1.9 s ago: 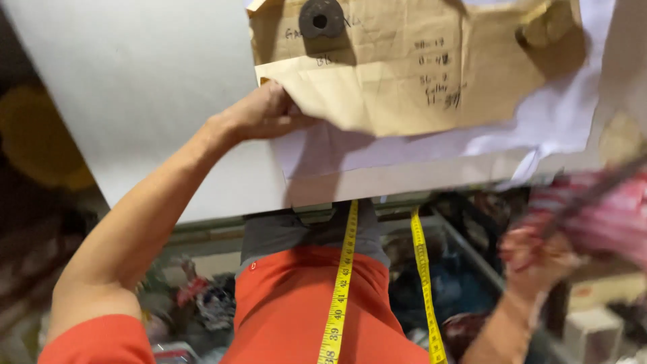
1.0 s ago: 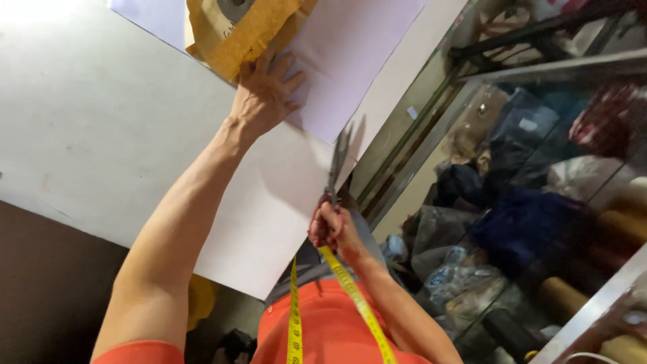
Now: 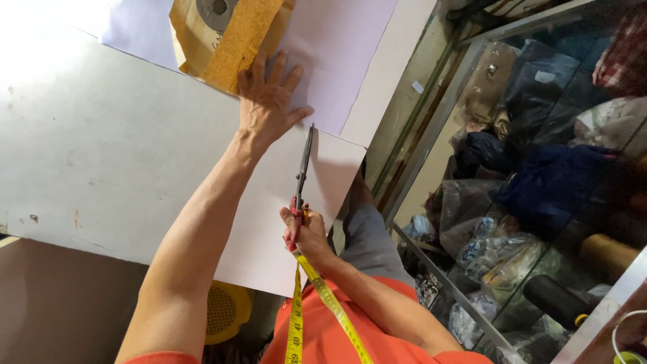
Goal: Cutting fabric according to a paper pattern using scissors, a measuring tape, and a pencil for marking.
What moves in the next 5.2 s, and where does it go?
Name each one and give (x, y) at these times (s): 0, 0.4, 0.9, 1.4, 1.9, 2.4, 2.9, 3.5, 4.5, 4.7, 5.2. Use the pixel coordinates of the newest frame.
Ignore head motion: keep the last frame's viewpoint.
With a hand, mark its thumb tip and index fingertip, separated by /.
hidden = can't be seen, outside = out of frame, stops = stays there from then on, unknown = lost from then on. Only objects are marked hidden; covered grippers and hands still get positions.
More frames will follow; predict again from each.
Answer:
red-handled scissors: (300, 189) (299, 189) (299, 191) (300, 191) (300, 192) (301, 194) (302, 193) (305, 198) (441, 155) (468, 99) outside
yellow pencil: (305, 214) (305, 216) (305, 216) (304, 216) (304, 215) (311, 218) (311, 218) (314, 215) (452, 193) (485, 141) outside
brown paper pattern: (231, 38) (230, 38) (228, 41) (227, 42) (227, 43) (227, 45) (226, 47) outside outside outside outside
left hand: (310, 111)/(298, 69) (310, 112)/(297, 69) (309, 112)/(297, 70) (309, 112)/(296, 70) (309, 113)/(297, 70) (308, 114)/(297, 71) (309, 113)/(297, 71) (308, 116)/(299, 75) (233, 103)/(234, 77) (310, 100)/(297, 71) (314, 103)/(300, 84)
right hand: (280, 209)/(292, 235) (279, 209)/(291, 238) (279, 209)/(292, 239) (278, 210)/(298, 234) (278, 211)/(295, 240) (282, 214)/(300, 247) (284, 212)/(300, 247) (286, 214)/(296, 245) (416, 183)/(428, 197) (439, 141)/(457, 150) outside

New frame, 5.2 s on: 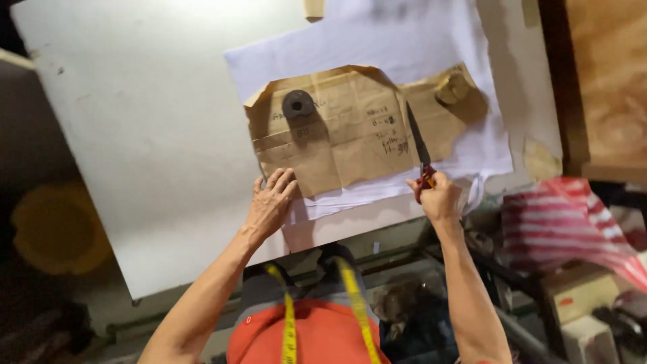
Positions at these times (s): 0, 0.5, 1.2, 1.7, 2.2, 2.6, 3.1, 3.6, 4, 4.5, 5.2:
red-handled scissors: (423, 157) (411, 146) stops
yellow measuring tape: (359, 308) (359, 308) (350, 309) (558, 315) outside (457, 285) (399, 179) (412, 153) (414, 151) (414, 159) (396, 142)
yellow pencil: (432, 182) (422, 169) (369, 295) outside (461, 300) (451, 254) (442, 213) (455, 184) (460, 181) (463, 178) (428, 175)
left hand: (292, 200)/(296, 183) (259, 124)/(256, 101) (252, 127)/(242, 97) outside outside (353, 271)/(364, 259) (378, 126)/(377, 138) (387, 95)/(383, 102) (386, 86)/(382, 100) (371, 98)/(369, 95) (373, 71)/(368, 70)
right hand: (410, 185)/(427, 186) (411, 180)/(424, 172) (351, 289)/(325, 302) (582, 337)/(579, 322) outside (451, 235)/(453, 244) (417, 207)/(425, 233) (432, 182)/(432, 193) (439, 176)/(434, 189) (440, 178)/(444, 188) (413, 169)/(414, 181)

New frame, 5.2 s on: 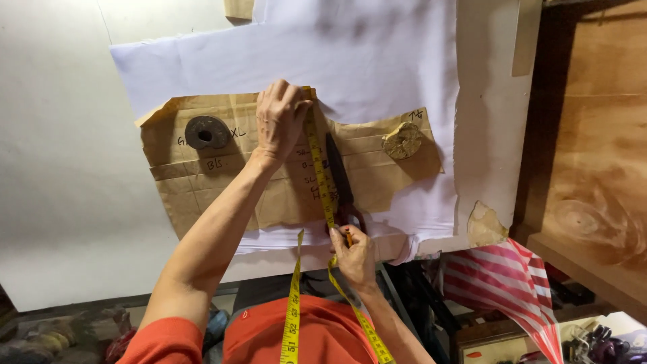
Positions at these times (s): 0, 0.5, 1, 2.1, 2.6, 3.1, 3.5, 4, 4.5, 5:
yellow measuring tape: (323, 190) (322, 192) (319, 193) (320, 188) (319, 184) (320, 187) (317, 183) (317, 188) (313, 177) (312, 174)
yellow pencil: (349, 239) (334, 235) (326, 242) (320, 236) (319, 236) (321, 237) (318, 237) (407, 145) (343, 77) (357, 75)
left hand: (308, 99)/(299, 100) (313, 130)/(309, 101) (311, 126)/(310, 103) (311, 125)/(311, 100) (310, 125)/(311, 101) (307, 126)/(310, 99) (307, 128)/(309, 99) (310, 131)/(310, 104) (308, 126)/(308, 101) (306, 126)/(307, 100)
right hand: (333, 230)/(333, 242) (327, 230)/(328, 220) (328, 227)/(324, 219) (324, 226)/(325, 217) (323, 226)/(325, 217) (322, 231)/(322, 218) (321, 229)/(320, 214) (421, 123)/(403, 135) (322, 72)/(328, 77) (332, 70)/(336, 73)

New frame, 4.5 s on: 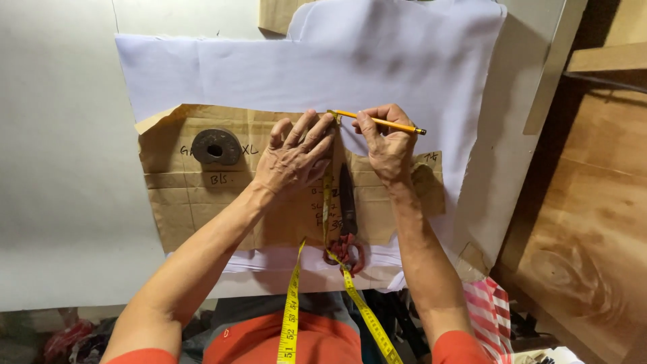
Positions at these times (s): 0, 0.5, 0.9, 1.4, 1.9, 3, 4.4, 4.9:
yellow measuring tape: (327, 212) (326, 209) (326, 208) (326, 206) (328, 204) (323, 209) (202, 265) (185, 239)
yellow pencil: (377, 121) (394, 124) (389, 127) (380, 119) (374, 117) (361, 229) (230, 293) (205, 266)
left hand: (327, 158)/(333, 134) (326, 158)/(332, 133) (324, 155)/(332, 126) (325, 155)/(332, 126) (325, 153)/(333, 125) (323, 126)/(324, 110) (178, 171)/(172, 173) (163, 126)/(154, 132)
right hand: (356, 112)/(361, 117) (369, 114)/(372, 117) (365, 115)/(367, 119) (357, 107)/(360, 111) (354, 107)/(357, 110) (351, 233)/(349, 247) (211, 301)/(212, 306) (188, 272)/(188, 273)

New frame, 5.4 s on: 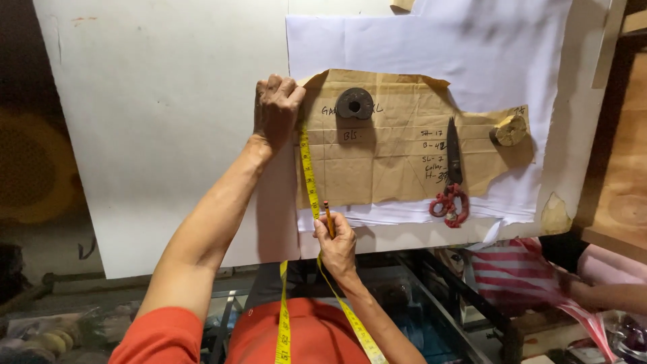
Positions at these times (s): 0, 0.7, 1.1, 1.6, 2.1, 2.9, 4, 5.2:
yellow measuring tape: (311, 190) (304, 184) (309, 190) (314, 198) (326, 228) (342, 253) (81, 297) (101, 263)
yellow pencil: (330, 220) (319, 218) (326, 222) (340, 212) (352, 226) (367, 232) (134, 310) (239, 241)
left hand: (297, 92)/(297, 100) (297, 112)/(299, 87) (302, 119)/(298, 87) (278, 126)/(273, 97) (317, 200)/(315, 204) (294, 231)/(300, 231) outside/(9, 234) outside
right hand: (317, 220)/(319, 221) (313, 218)/(310, 210) (312, 223)/(318, 214) (319, 220)/(322, 220) (333, 240)/(332, 233) (348, 251)/(343, 241) (84, 329)/(104, 320) (200, 249)/(220, 251)

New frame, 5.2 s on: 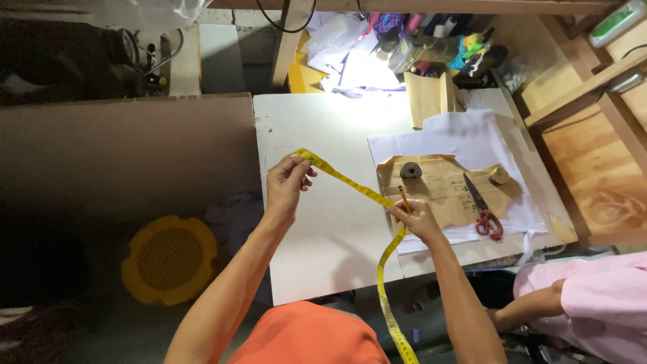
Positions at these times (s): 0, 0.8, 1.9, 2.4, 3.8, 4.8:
yellow measuring tape: (369, 194) (382, 192) (366, 243) (365, 254) (332, 211) (364, 254)
yellow pencil: (405, 199) (425, 203) (375, 185) (364, 187) (387, 221) (380, 212)
left hand: (308, 161)/(309, 165) (308, 154)/(311, 155) (349, 189)/(348, 180) (350, 185)/(346, 188) (272, 167)/(274, 169) (365, 220)/(366, 217)
right hand: (385, 210)/(391, 214) (402, 211)/(410, 213) (348, 190)/(345, 183) (346, 200)/(347, 198) (373, 242)/(368, 243) (359, 221)/(361, 206)

